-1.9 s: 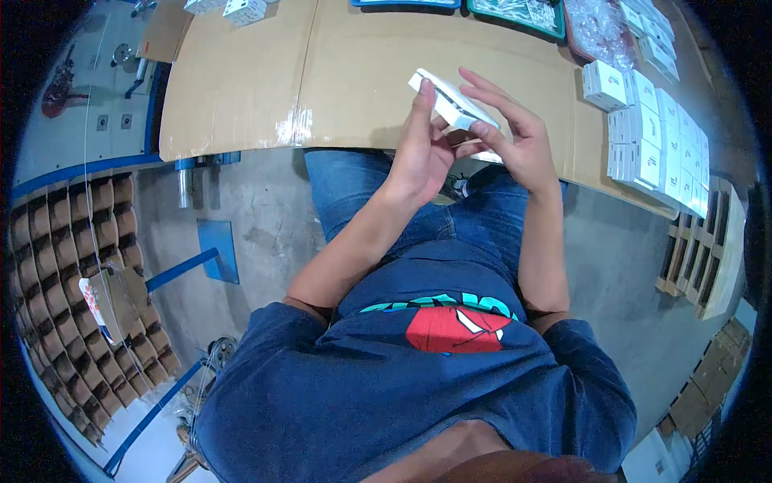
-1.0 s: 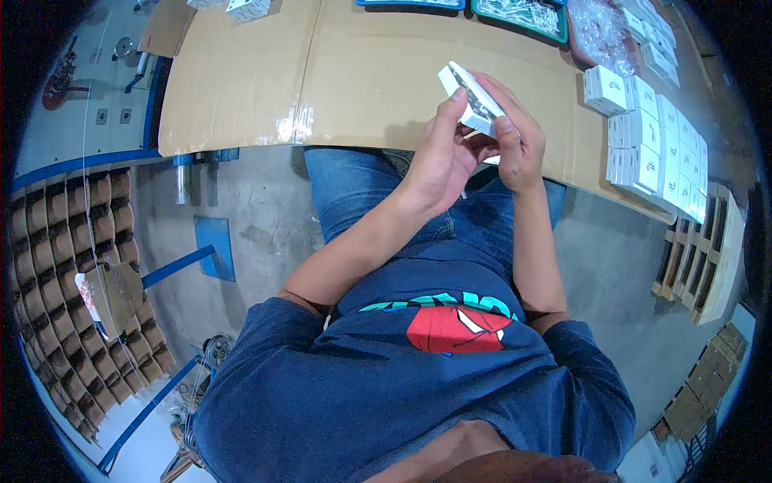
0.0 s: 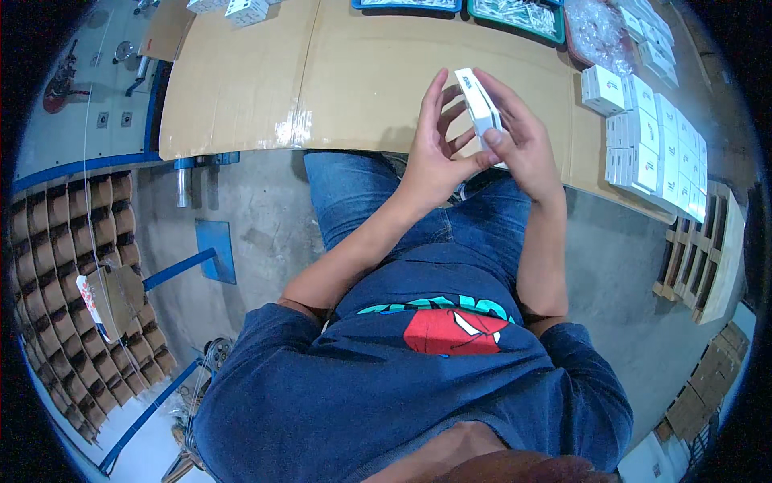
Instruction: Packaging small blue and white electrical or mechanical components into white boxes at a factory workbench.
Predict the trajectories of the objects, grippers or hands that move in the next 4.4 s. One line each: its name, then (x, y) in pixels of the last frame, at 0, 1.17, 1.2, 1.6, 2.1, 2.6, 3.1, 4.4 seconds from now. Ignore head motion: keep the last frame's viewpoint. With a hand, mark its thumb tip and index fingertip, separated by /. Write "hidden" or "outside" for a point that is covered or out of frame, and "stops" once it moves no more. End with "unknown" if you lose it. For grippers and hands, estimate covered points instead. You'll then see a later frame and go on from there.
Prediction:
white square plastic base with molded slots: (475, 104) (470, 111) (470, 111) (471, 110) (455, 101) stops
flat white square cover: (489, 101) (488, 111) (488, 111) (494, 113) (470, 99) (468, 100) (468, 98) (469, 92)
left hand: (499, 157)/(443, 72) (474, 111)/(482, 87) (474, 111)/(481, 87) (478, 113)/(479, 86) (445, 89)/(464, 86) (465, 104)/(446, 68) (465, 103)/(445, 69) (469, 111)/(460, 91)
right hand: (491, 124)/(484, 76) (496, 149)/(473, 87) (497, 149)/(474, 87) (505, 147)/(479, 84) (469, 135)/(476, 74) (465, 122)/(462, 79) (472, 113)/(462, 77) (480, 116)/(472, 86)

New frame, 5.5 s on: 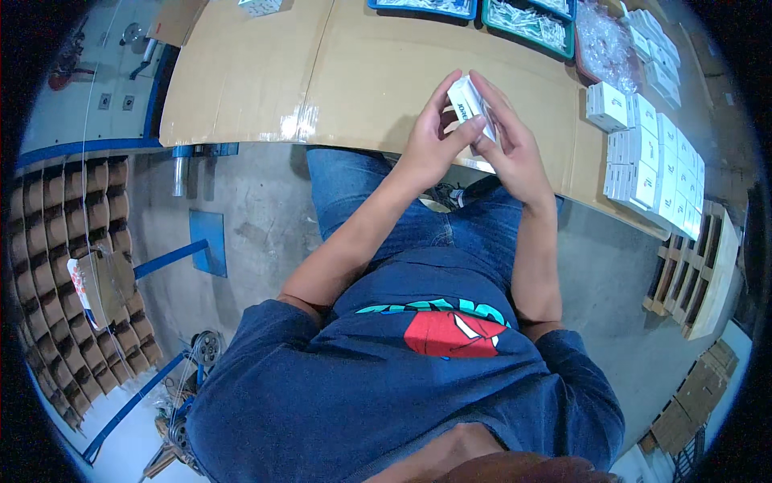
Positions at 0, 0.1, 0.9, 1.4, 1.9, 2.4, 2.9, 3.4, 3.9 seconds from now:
white square plastic base with molded slots: (468, 109) (467, 108) (463, 110) (452, 111) (425, 107) (429, 97) (426, 91) stops
flat white square cover: (484, 107) (482, 107) (476, 108) (509, 98) (498, 114) (502, 106) stops
left hand: (478, 120)/(455, 75) (479, 118)/(458, 75) (471, 116)/(455, 78) (426, 95)/(452, 87) (437, 122)/(396, 89) (441, 120)/(402, 77) stops
right hand: (470, 132)/(476, 80) (470, 134)/(474, 82) (481, 123)/(470, 88) (535, 98)/(520, 83) (508, 116)/(508, 105) (497, 126)/(511, 106) (492, 128)/(507, 113) (557, 97)/(561, 91) (607, 77)/(608, 69)

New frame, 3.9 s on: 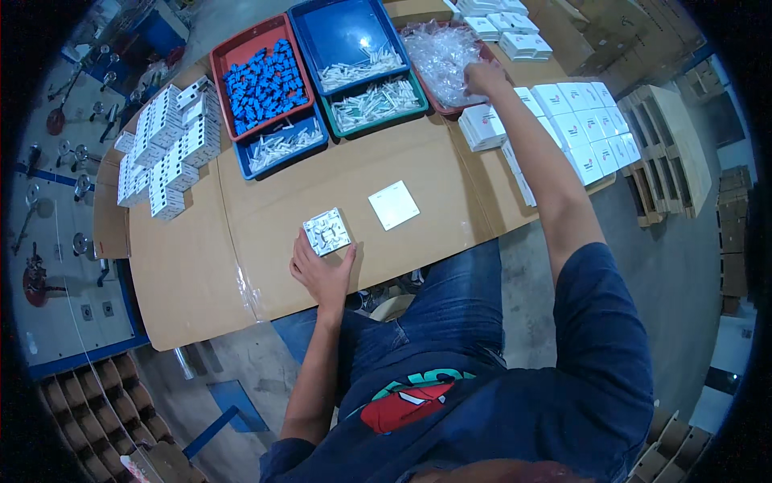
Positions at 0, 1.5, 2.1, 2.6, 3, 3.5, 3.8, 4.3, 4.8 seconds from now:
small clear plastic bag: hidden (484, 58) (470, 89) (394, 233) (377, 241) (363, 236) (370, 245) stops
left hand: (353, 248)/(302, 230) (350, 245)/(300, 230) (332, 242)/(312, 233) (386, 228)/(388, 225) (367, 239)/(363, 233) (367, 247)/(363, 245) (369, 249)/(367, 246) (368, 255)/(359, 251) (368, 258)/(355, 238)
right hand: (473, 87)/(470, 79) (481, 59)/(479, 53) (466, 85)/(464, 79) (400, 217)/(393, 204) (389, 233)/(383, 230) (378, 243)/(375, 239) (380, 248)/(380, 246) (385, 245)/(375, 244) (380, 248)/(375, 241)

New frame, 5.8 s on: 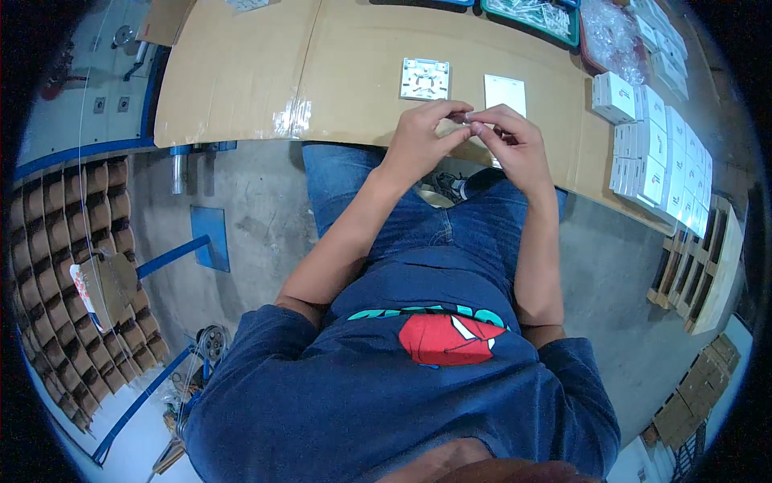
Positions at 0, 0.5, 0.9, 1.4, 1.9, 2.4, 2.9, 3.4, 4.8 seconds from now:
small white plastic pin: hidden hidden hidden hidden (531, 3) (502, 84) (486, 118) (471, 120) hidden
right hand: (476, 127)/(473, 119) (488, 108)/(485, 101) (539, 33)/(539, 28) (522, 16)/(526, 19) (530, 4)/(533, 6) (508, 82)/(506, 81) (479, 118)/(478, 114) (477, 121)/(476, 119) outside

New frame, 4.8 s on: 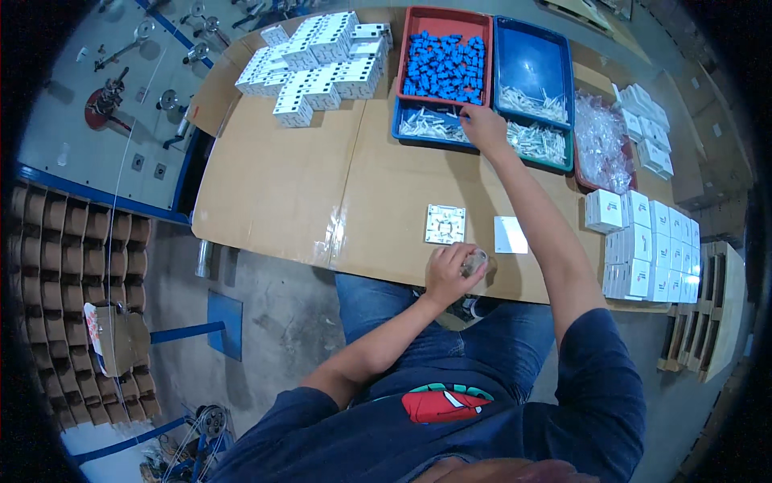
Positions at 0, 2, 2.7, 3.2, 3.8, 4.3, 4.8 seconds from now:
small white plastic pin: (461, 116) (488, 248) (483, 250) hidden hidden hidden hidden
right hand: (462, 118)/(463, 115) (487, 250)/(488, 246) (485, 256)/(484, 253) (486, 256)/(486, 251) (539, 136)/(540, 133) (535, 99)/(534, 99) (534, 95)/(537, 96)

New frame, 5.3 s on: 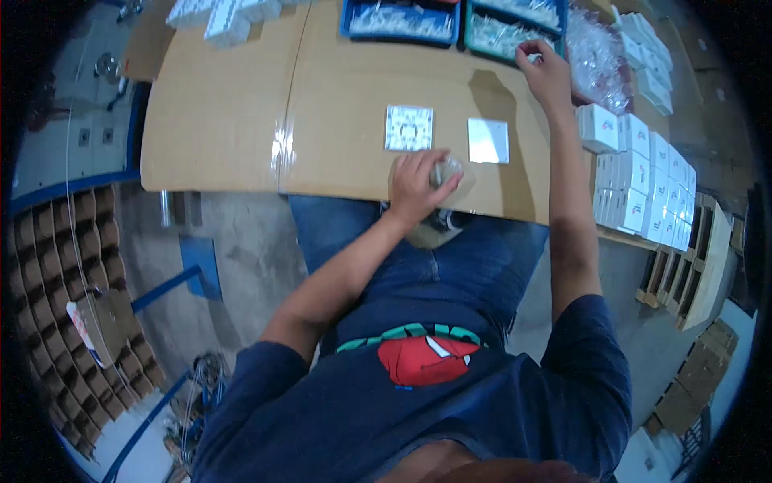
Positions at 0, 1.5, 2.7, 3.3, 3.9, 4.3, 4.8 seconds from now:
small white plastic pin: (530, 57) (460, 161) hidden hidden hidden hidden hidden
small white plastic pin: hidden hidden (541, 49) (530, 81) hidden hidden hidden
right hand: (518, 53)/(523, 50) (462, 164)/(460, 164) (544, 53)/(544, 52) (534, 83)/(537, 80) (469, 164)/(472, 159) (465, 165)/(465, 162) (471, 158)/(468, 157)

